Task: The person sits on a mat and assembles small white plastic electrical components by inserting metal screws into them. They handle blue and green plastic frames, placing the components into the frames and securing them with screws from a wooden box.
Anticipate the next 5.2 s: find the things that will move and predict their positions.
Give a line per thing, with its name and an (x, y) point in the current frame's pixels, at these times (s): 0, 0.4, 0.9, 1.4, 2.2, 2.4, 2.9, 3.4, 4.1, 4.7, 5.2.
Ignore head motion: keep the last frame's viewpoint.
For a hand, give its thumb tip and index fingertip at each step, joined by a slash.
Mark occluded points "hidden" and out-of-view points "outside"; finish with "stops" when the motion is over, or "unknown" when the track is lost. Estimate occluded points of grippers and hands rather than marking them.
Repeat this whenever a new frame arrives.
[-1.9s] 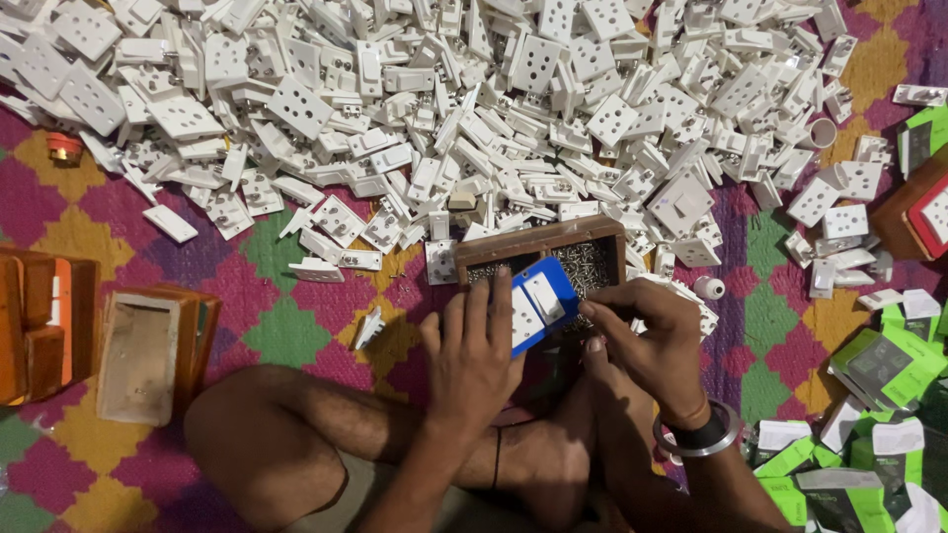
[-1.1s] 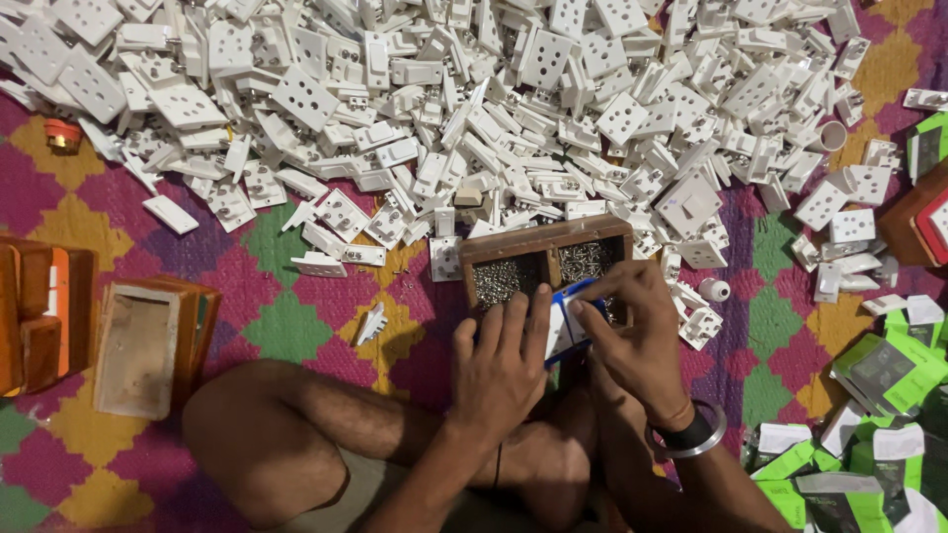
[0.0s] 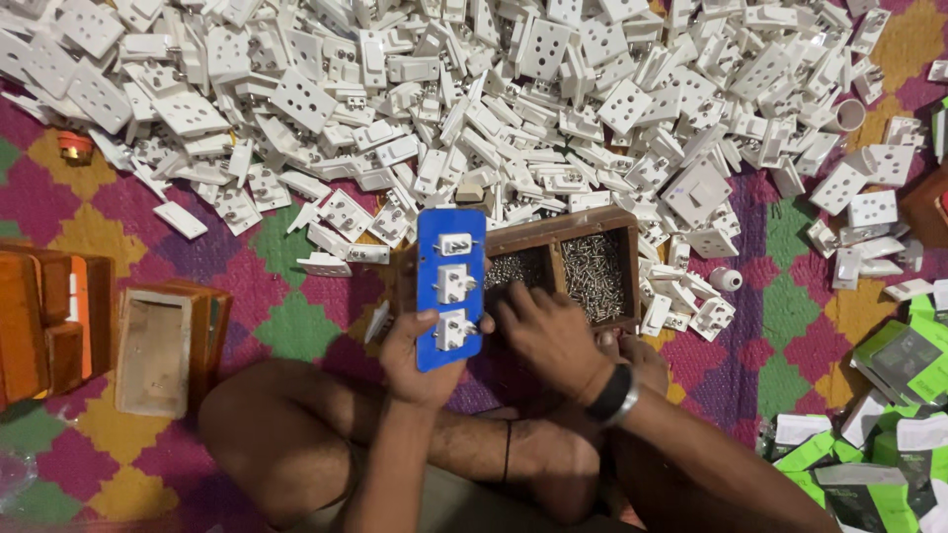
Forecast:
blue switch plate with white sockets: (450, 289) (470, 288) (499, 300) (513, 307) (499, 301) (493, 299) (480, 293) (456, 284) (474, 291) (526, 316) (527, 316)
left hand: (428, 311)/(445, 253) (443, 310)/(478, 268) (475, 322)/(514, 296) (490, 335)/(500, 263) (463, 310)/(509, 275) (455, 305)/(498, 268) (446, 306)/(488, 271) (423, 302)/(462, 265) (453, 315)/(467, 259) (519, 348)/(526, 281) (521, 348)/(531, 282)
right hand: (515, 331)/(508, 312) (522, 329)/(512, 313) (550, 291)/(549, 278) (565, 277)/(557, 274) (544, 299)/(541, 281) (548, 308)/(529, 284) (537, 305)/(538, 252) (533, 327)/(515, 300) (527, 340)/(509, 323) (564, 294)/(555, 284) (561, 293)/(552, 284)

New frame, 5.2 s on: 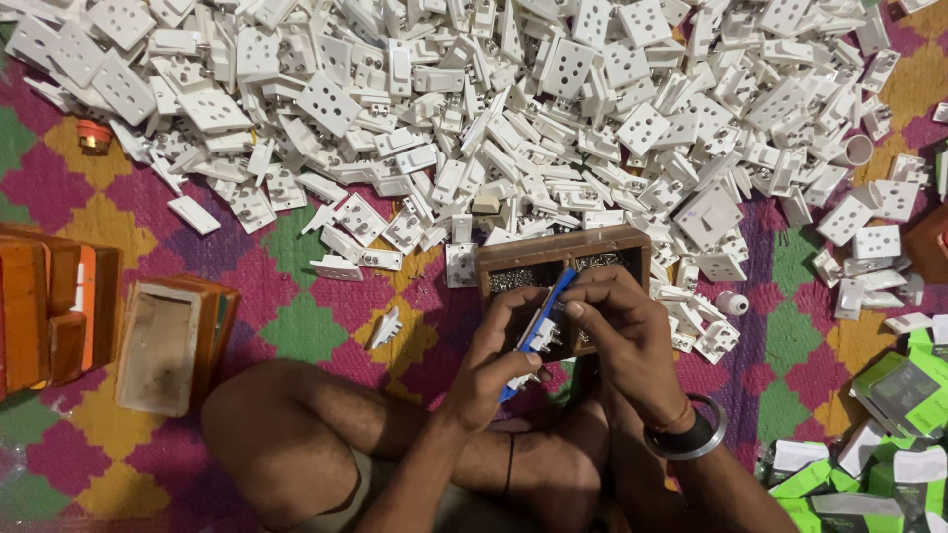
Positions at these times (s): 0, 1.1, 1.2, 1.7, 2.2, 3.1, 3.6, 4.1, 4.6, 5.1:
blue switch plate with white sockets: (538, 330) (546, 334) (546, 335) (561, 341) (228, 294) (153, 322) (148, 314) outside outside outside
small wooden switch box: (163, 348) (163, 348) (163, 348) (163, 348) (134, 370) (196, 348) (196, 332) outside outside outside
green plastic switch frame: hidden hidden hidden hidden hidden outside outside outside outside (151, 376)
left hand: (531, 362)/(542, 296) (544, 364)/(552, 304) (542, 365)/(551, 305) (573, 383)/(560, 308) (271, 316)/(151, 288) (220, 313)/(69, 357) (205, 308)/(138, 344) outside outside (242, 345)/(161, 306)
right hand: (573, 309)/(564, 300) (577, 303)/(593, 281) (580, 299)/(595, 280) (586, 329)/(590, 300) (601, 357)/(603, 339) (588, 373)/(586, 352) (566, 391)/(561, 356) (554, 376)/(547, 339) (559, 376)/(550, 338) (570, 386)/(562, 353)

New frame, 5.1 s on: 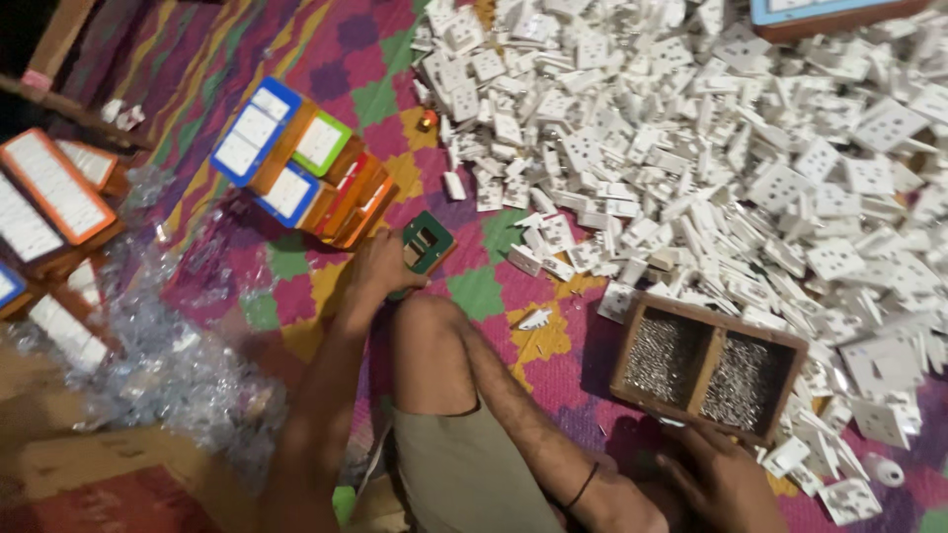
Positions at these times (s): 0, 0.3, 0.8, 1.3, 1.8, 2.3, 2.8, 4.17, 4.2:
green plastic switch frame: (421, 247) (463, 229) (704, 389) (683, 351) (694, 355) (689, 343) (737, 342) (714, 345) (707, 336)
white five-pin socket: hidden hidden hidden hidden hidden hidden (721, 329) (663, 354) (650, 346)
left hand: (434, 281)/(404, 232) (465, 266)/(438, 208) (677, 379)/(679, 306) (623, 310)/(658, 320) (644, 319)/(679, 330) (638, 312)/(669, 309) (725, 336)/(712, 322) (658, 334)/(686, 318) (645, 327)/(677, 314)
right hand: (662, 462)/(667, 431) (662, 463)/(665, 430) (742, 411)/(734, 386) (823, 210)/(858, 194) (850, 224)/(857, 233) (887, 312)/(896, 327) (782, 372)/(798, 368) (729, 403)/(736, 407) (738, 402)/(745, 405)

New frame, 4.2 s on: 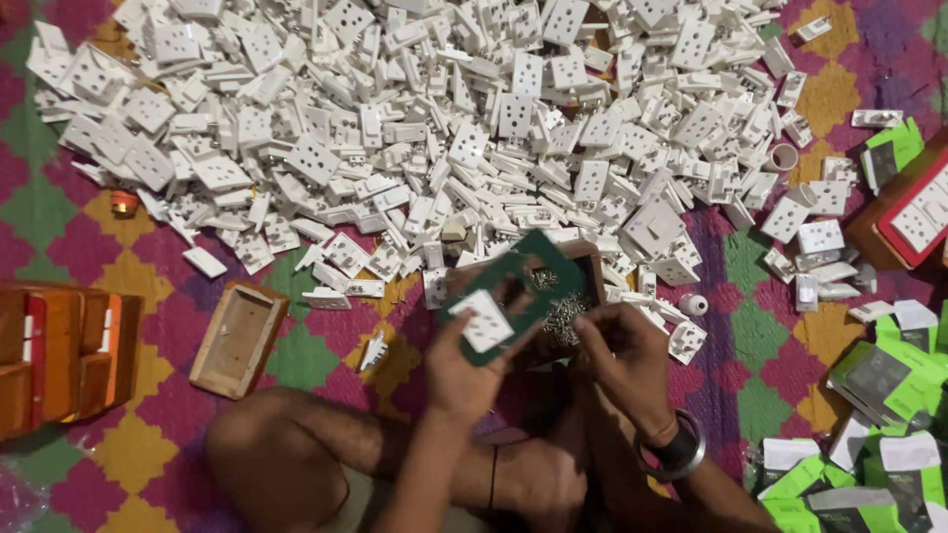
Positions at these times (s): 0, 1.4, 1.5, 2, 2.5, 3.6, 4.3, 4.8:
green plastic switch frame: (511, 296) (530, 302) (531, 304) (527, 301) (537, 305) (541, 311) (555, 316) (543, 297)
white five-pin socket: (481, 320) (504, 326) (505, 327) (510, 326) (516, 330) (516, 329) (527, 342) (510, 321)
left hand: (465, 308)/(490, 274) (481, 308)/(503, 284) (481, 308)/(503, 285) (500, 314)/(511, 287) (501, 318)/(515, 291) (497, 314)/(521, 286) (511, 322)/(535, 298) (481, 304)/(512, 279)
right hand: (574, 324)/(581, 321) (530, 354)/(520, 345) (530, 353)/(521, 346) (531, 349)/(528, 345) (529, 351)/(550, 356) (556, 333)/(550, 319) (533, 335)/(531, 324) (590, 309)/(614, 284)

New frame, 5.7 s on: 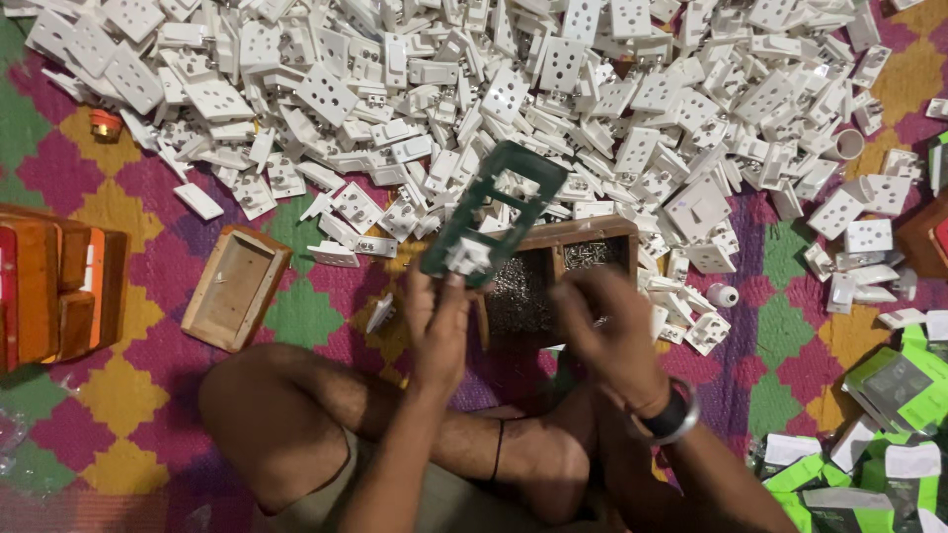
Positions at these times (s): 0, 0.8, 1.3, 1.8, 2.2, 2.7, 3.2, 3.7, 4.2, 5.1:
green plastic switch frame: (493, 215) (525, 227) (540, 233) (534, 235) (534, 238) (535, 240) (537, 240) (541, 242) (541, 243) (523, 237)
white five-pin socket: (470, 258) (501, 262) (517, 269) (513, 270) (514, 273) (513, 274) (515, 275) (518, 278) (517, 278) (503, 272)
left hand: (457, 272)/(452, 244) (487, 276)/(483, 251) (506, 287)/(499, 261) (505, 290)/(499, 265) (505, 289)/(502, 264) (506, 291)/(501, 267) (507, 292)/(501, 264) (509, 293)/(504, 271) (510, 294)/(505, 271) (497, 289)/(495, 264)
right hand: (556, 294)/(560, 284) (538, 297)/(536, 294) (545, 285)/(540, 281) (533, 283)/(540, 277) (533, 288)/(540, 279) (535, 292)/(541, 282) (536, 292)/(540, 280) (537, 296)/(543, 285) (538, 297)/(544, 283) (527, 323)/(529, 303)

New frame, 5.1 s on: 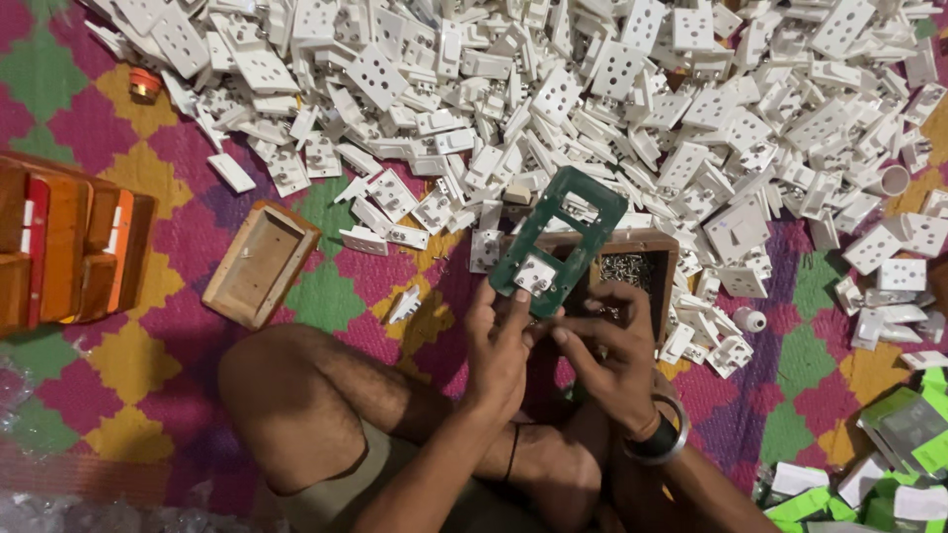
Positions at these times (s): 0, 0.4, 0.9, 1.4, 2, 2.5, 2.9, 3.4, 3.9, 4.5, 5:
green plastic switch frame: (558, 241) (580, 251) (579, 252) (541, 218) (554, 233) (570, 243) (567, 244) (570, 243) (558, 236) (546, 228) (574, 244)
white five-pin socket: (535, 275) (552, 284) (552, 285) (513, 257) (527, 266) (543, 276) (542, 277) (544, 279) (535, 271) (522, 262) (548, 276)
left hand: (528, 291)/(526, 266) (540, 301)/(536, 277) (542, 301)/(537, 277) (500, 278)/(493, 243) (517, 282)/(513, 261) (533, 294)/(527, 266) (532, 294)/(530, 270) (533, 293)/(531, 272) (521, 289)/(520, 262) (512, 278)/(507, 248) (537, 291)/(535, 260)
right hand: (556, 329)/(561, 309) (573, 308)/(579, 295) (574, 310)/(586, 297) (556, 328)/(552, 297) (565, 303)/(559, 296) (571, 295)/(566, 291) (569, 294)/(569, 289) (552, 317)/(575, 282) (554, 338)/(570, 286) (551, 329)/(549, 323) (587, 314)/(586, 301)

